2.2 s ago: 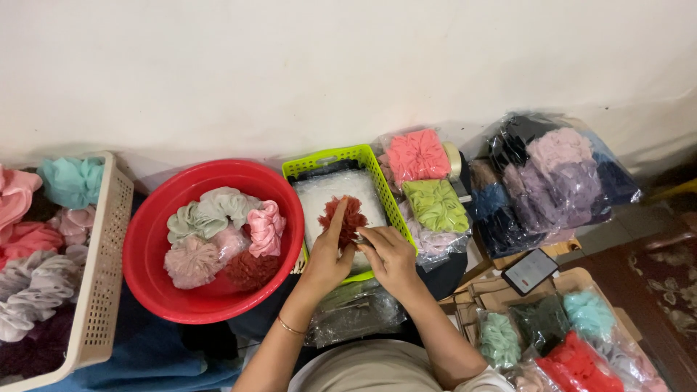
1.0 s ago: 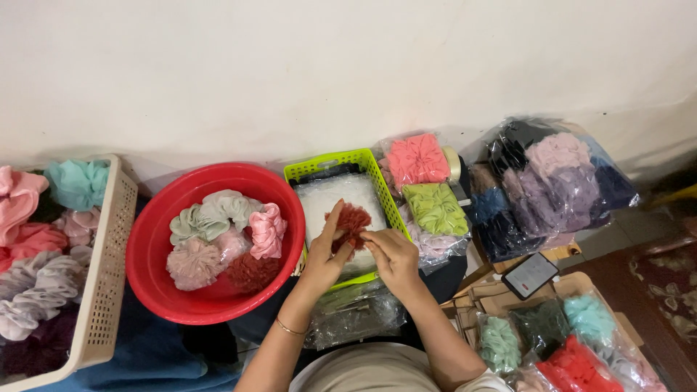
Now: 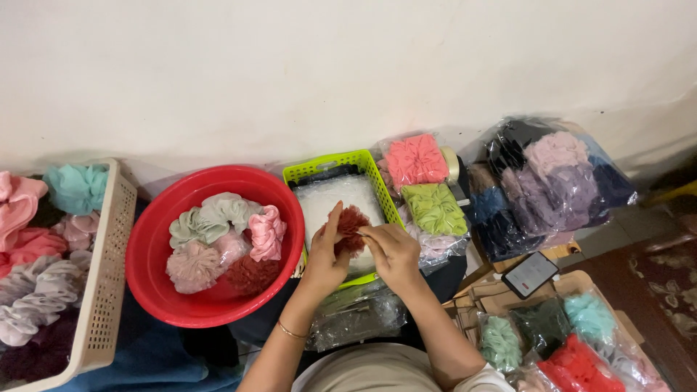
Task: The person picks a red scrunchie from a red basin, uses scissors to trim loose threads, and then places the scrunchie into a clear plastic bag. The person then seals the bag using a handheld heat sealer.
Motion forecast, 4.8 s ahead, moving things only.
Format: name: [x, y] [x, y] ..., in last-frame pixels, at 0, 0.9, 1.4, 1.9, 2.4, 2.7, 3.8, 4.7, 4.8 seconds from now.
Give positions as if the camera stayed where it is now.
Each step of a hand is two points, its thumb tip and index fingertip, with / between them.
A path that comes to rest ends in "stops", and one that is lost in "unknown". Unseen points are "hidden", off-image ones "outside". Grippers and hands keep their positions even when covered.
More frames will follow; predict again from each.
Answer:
left hand: [344, 250]/[340, 203] [357, 245]/[351, 204] [361, 249]/[360, 219] [358, 253]/[361, 221] [353, 251]/[348, 209] [348, 239]/[346, 206] [358, 252]/[351, 206] stops

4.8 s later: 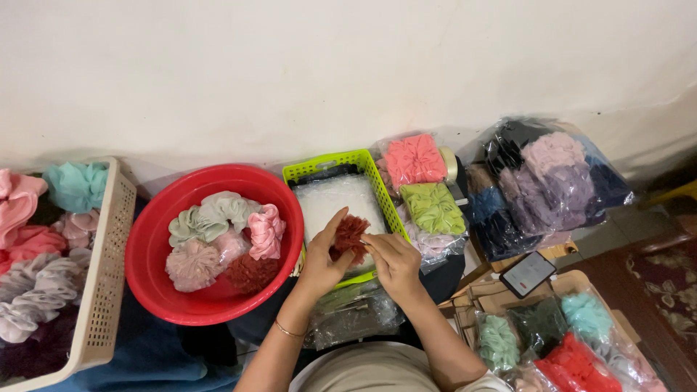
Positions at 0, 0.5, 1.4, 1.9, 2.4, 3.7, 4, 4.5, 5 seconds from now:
small black thread snips: [365, 244] [365, 267] [358, 249] [368, 243] [365, 257] [386, 246] [385, 250] [387, 245] [392, 245]
left hand: [354, 254]/[348, 209] [336, 231]/[338, 202] [349, 253]/[348, 211] [358, 257]/[356, 211] [356, 259]/[351, 208] [350, 249]/[345, 205] [353, 250]/[347, 207] [362, 245]/[356, 215] [359, 248]/[355, 223]
right hand: [370, 244]/[361, 237] [351, 265]/[343, 251] [361, 248]/[352, 241] [368, 243]/[363, 232] [360, 255]/[354, 240] [376, 244]/[374, 229] [381, 244]/[372, 237] [379, 241]/[376, 224] [380, 241]/[376, 228]

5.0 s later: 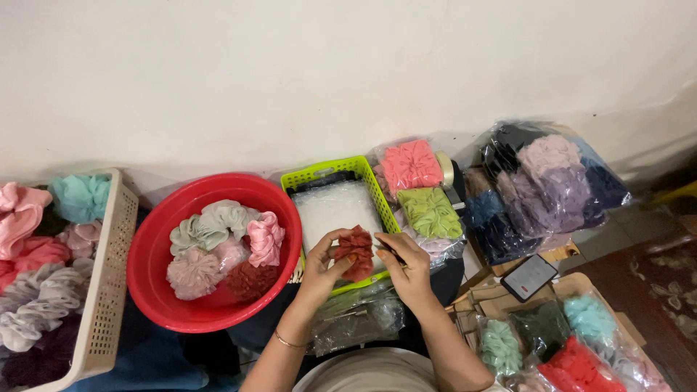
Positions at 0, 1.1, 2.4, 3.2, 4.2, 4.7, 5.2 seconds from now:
small black thread snips: [390, 252] [377, 260] [385, 260] [380, 256] [387, 257] [389, 262] [385, 268]
left hand: [358, 255]/[353, 230] [359, 256]/[355, 225] [344, 254]/[349, 232] [341, 258]/[345, 245] [360, 266]/[352, 246] [361, 265]/[351, 261] [365, 269]/[352, 225]
right hand: [379, 247]/[374, 235] [370, 257]/[366, 244] [378, 251]/[370, 243] [373, 254]/[371, 239] [378, 252]/[371, 240] [378, 258]/[372, 246] [372, 266]/[367, 253]

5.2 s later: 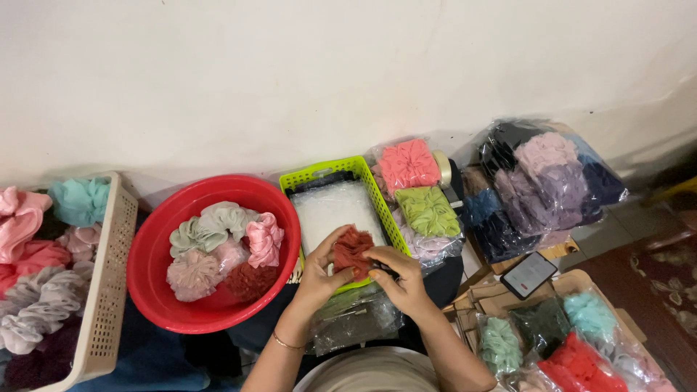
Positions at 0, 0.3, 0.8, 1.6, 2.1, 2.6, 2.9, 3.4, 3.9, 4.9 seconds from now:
dark red ruffled scrunchie: [352, 252] [351, 254] [357, 252] [352, 248] [350, 244] [349, 243] [349, 241] [345, 260] [344, 256] [285, 225]
small black thread snips: [382, 268] [391, 263] [386, 262] [376, 259] [369, 254] [368, 255] [374, 252] [365, 251] [372, 249] [353, 269]
left hand: [363, 269]/[349, 225] [348, 249]/[347, 227] [358, 267]/[359, 230] [357, 259]/[352, 227] [358, 261]/[351, 222] [356, 261]/[353, 225] [353, 263]/[348, 223] [347, 262]/[330, 220] [323, 242]/[327, 218] [270, 234]/[259, 205]
right hand: [369, 266]/[364, 252] [379, 259]/[374, 245] [369, 259]/[366, 244] [369, 258]/[368, 243] [366, 252]/[363, 240] [365, 252]/[365, 242] [372, 248]/[367, 243] [349, 248]/[344, 231] [354, 255]/[350, 230] [353, 269]/[345, 263]

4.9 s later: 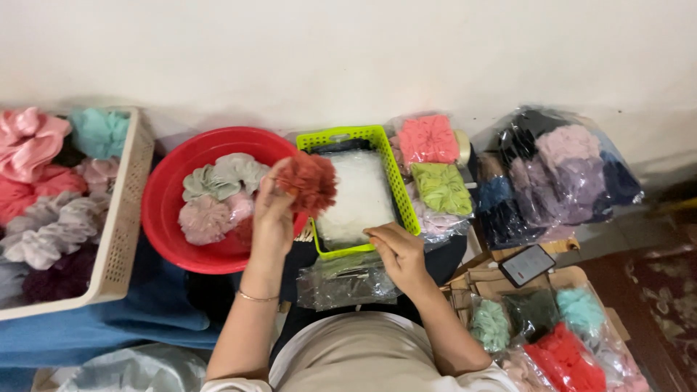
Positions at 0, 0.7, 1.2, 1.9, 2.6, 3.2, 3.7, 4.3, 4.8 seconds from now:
dark red ruffled scrunchie: [307, 183] [228, 219] [253, 231] [385, 201] [441, 218] [382, 243] [368, 240] [403, 232] [383, 225]
small black thread snips: [370, 236] [364, 204] [387, 198] [393, 207] [403, 220] stops
clear plastic bag: hidden hidden hidden hidden [351, 200] [352, 180] [338, 181] [350, 180] [358, 185]
left hand: [292, 190]/[283, 159] [209, 228]/[196, 202] [239, 238]/[228, 213] [370, 210]/[369, 173] [337, 195]/[342, 196] [334, 179]/[339, 176] [306, 164]/[311, 162] [316, 177]/[327, 172] [359, 212]/[365, 204]
right hand: [372, 235]/[365, 229] [362, 206]/[359, 185] [390, 204]/[386, 181] [375, 214]/[387, 177] [441, 221]/[462, 197] [378, 241]/[372, 223] [360, 236]/[359, 230] [399, 234]/[406, 196] [380, 230]/[390, 216]

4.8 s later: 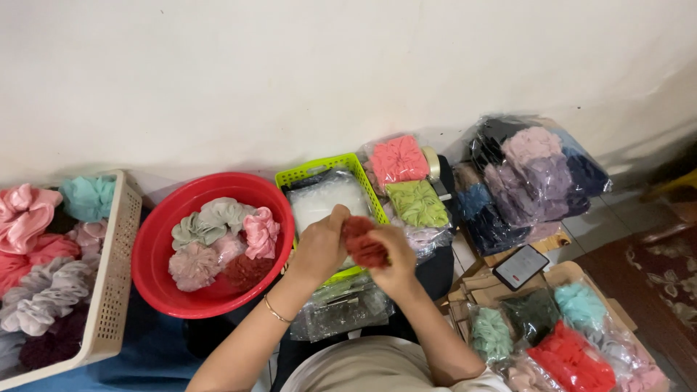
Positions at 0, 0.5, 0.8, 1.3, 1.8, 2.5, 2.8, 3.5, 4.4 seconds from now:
dark red ruffled scrunchie: [364, 242] [391, 232] [368, 291] [377, 279] [379, 243] [359, 241] [354, 266] [362, 265] [356, 276]
clear plastic bag: [335, 207] [332, 220] [336, 228] [343, 223] [346, 216] [376, 252] [378, 273] [382, 269] [373, 281]
left hand: [340, 233]/[345, 224] [323, 238]/[344, 219] [332, 235]/[348, 209] [335, 250]/[352, 232] [359, 263]/[369, 221] [394, 292]/[399, 262] [369, 285]/[346, 227] [369, 279]/[350, 241] [350, 268]/[350, 241]
right hand: [363, 248]/[368, 233] [394, 235]/[399, 210] [369, 284]/[343, 254] [377, 275]/[372, 219] [381, 245]/[384, 236] [355, 233]/[351, 238] [353, 276]/[345, 234] [373, 254]/[368, 236] [374, 282]/[368, 268]

